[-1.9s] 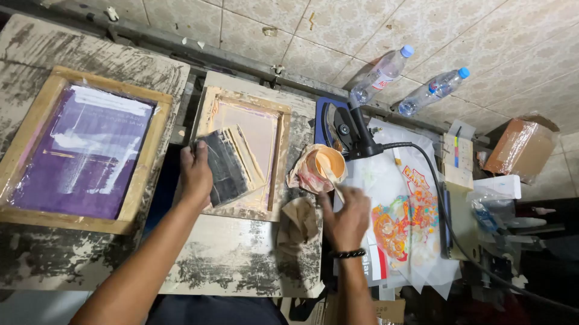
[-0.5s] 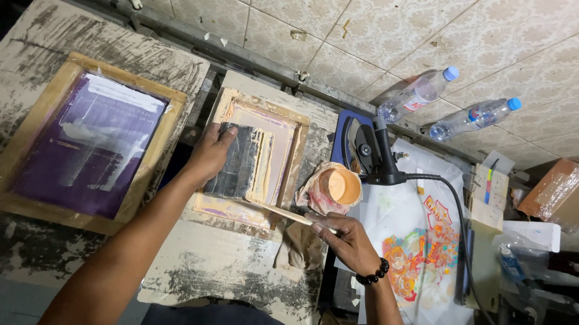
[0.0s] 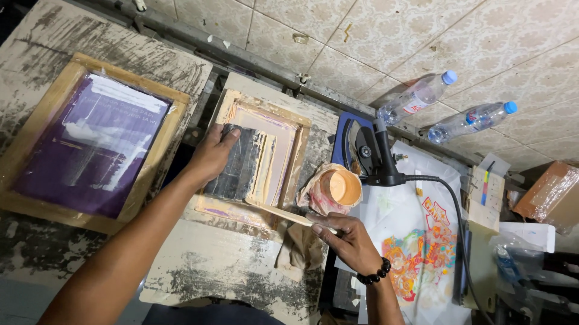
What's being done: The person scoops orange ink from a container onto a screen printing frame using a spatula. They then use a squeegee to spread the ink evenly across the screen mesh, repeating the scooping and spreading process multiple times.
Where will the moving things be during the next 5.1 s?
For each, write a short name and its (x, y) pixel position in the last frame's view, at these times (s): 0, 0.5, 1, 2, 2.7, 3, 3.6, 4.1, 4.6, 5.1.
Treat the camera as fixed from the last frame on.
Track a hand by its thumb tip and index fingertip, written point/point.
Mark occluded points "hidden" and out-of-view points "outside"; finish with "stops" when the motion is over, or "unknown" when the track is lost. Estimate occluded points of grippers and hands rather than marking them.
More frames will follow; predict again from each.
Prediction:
dark-handled squeegee: (242, 165) (237, 167) (230, 183) (240, 190) (233, 183) (218, 178) (211, 182) (218, 185) (211, 185) (215, 190)
ink-coated spatula: (289, 216) (289, 209) (299, 177) (298, 170) (271, 216) (294, 183) (268, 156) (281, 167) (271, 160) (289, 175)
left hand: (236, 130)/(218, 121) (233, 130)/(219, 118) (222, 148)/(225, 150) (229, 162)/(235, 171) (224, 165)/(228, 161) (207, 156)/(210, 159) (199, 162)/(200, 155) (211, 153)/(214, 151) (199, 164)/(201, 156) (203, 165)/(207, 161)
right hand: (316, 228)/(306, 217) (314, 222)/(306, 209) (318, 192)/(316, 184) (307, 194)/(313, 187) (292, 239)/(292, 226) (300, 205)/(303, 198) (270, 193)/(270, 175) (281, 202)/(282, 185) (265, 210)/(270, 188) (289, 192)/(293, 171)

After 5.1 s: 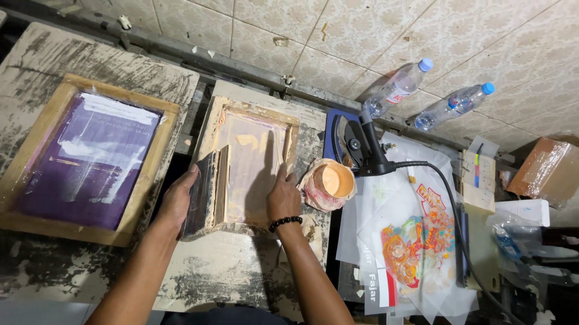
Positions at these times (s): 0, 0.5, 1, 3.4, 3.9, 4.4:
dark-handled squeegee: (208, 192) (204, 187) (230, 194) (254, 124) (266, 143) (255, 170)
ink-coated spatula: (281, 173) (269, 166) (341, 191) (333, 189) stops
right hand: (281, 188)/(283, 168) (263, 211)/(268, 187) (342, 211)/(343, 203) (272, 134)/(274, 128) (281, 151)/(281, 145) (275, 176)/(272, 174)

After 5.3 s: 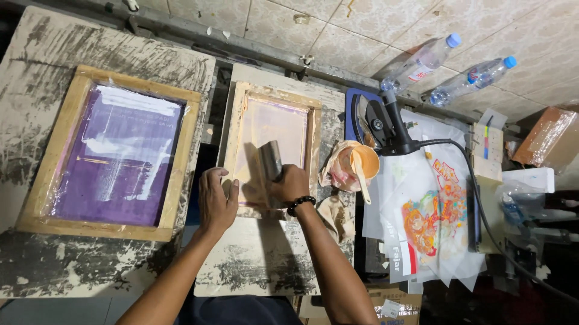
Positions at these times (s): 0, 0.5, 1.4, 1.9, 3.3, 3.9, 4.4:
dark-handled squeegee: (270, 164) (295, 125) (284, 121) (265, 121) (283, 156) (290, 127) (273, 135)
left hand: (234, 181)/(226, 175) (241, 189)/(232, 180) (244, 192)/(233, 180) (242, 190)/(233, 180) (228, 185)/(230, 178) stops
right hand: (277, 182)/(278, 181) (299, 140)/(303, 137) (291, 138)/(295, 140) (284, 136)/(284, 130) (296, 171)/(297, 166) (299, 144)/(302, 133) (280, 148)/(278, 136)

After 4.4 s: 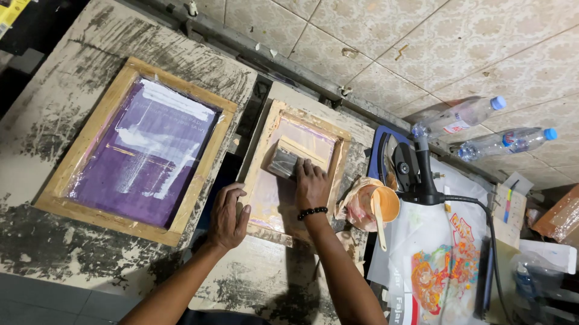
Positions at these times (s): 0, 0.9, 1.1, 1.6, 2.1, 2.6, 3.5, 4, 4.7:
dark-handled squeegee: (294, 159) (302, 130) (299, 139) (280, 187) (292, 162) (300, 141) (286, 177) (289, 149) (289, 160)
right hand: (298, 173)/(299, 161) (320, 146)/(319, 138) (314, 151)/(313, 144) (298, 197)/(294, 192) (299, 179)/(295, 167) (315, 149)/(312, 147) (294, 190)/(293, 177) (308, 155)/(305, 157) (301, 171)/(298, 162)

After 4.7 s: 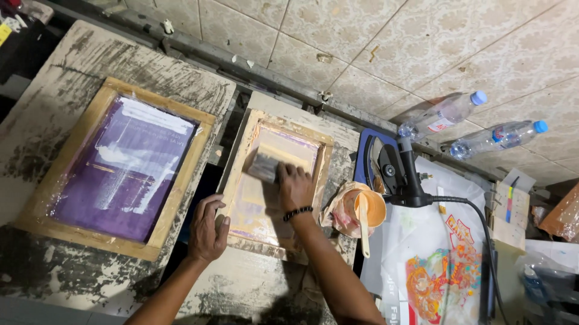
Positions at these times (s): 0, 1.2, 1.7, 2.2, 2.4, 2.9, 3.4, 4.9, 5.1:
dark-handled squeegee: (271, 167) (272, 202) (281, 195) (266, 211) (264, 212) (277, 171) (285, 147) (271, 164) (272, 169)
right hand: (283, 177)/(280, 168) (291, 206)/(293, 211) (294, 208)/(291, 194) (265, 219)/(272, 207) (266, 226)/(270, 204) (287, 184)/(289, 168) (297, 160)/(297, 150) (282, 170)/(281, 166) (282, 174)/(281, 174)

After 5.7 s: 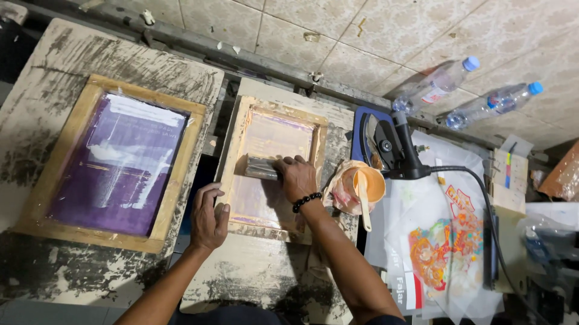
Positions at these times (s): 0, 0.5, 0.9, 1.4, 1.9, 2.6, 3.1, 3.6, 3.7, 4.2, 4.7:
dark-handled squeegee: (267, 168) (267, 174) (262, 184) (261, 191) (282, 175) (269, 140) (259, 186) (269, 151) (267, 167) (271, 149) (266, 157)
right hand: (279, 170)/(276, 171) (281, 175)/(278, 175) (273, 190)/(273, 188) (273, 195)/(273, 193) (295, 185)/(293, 179) (285, 148)/(284, 142) (279, 194)/(277, 192) (279, 165)/(278, 154) (277, 175)/(274, 167) (284, 158)/(281, 151) (280, 162)/(277, 160)

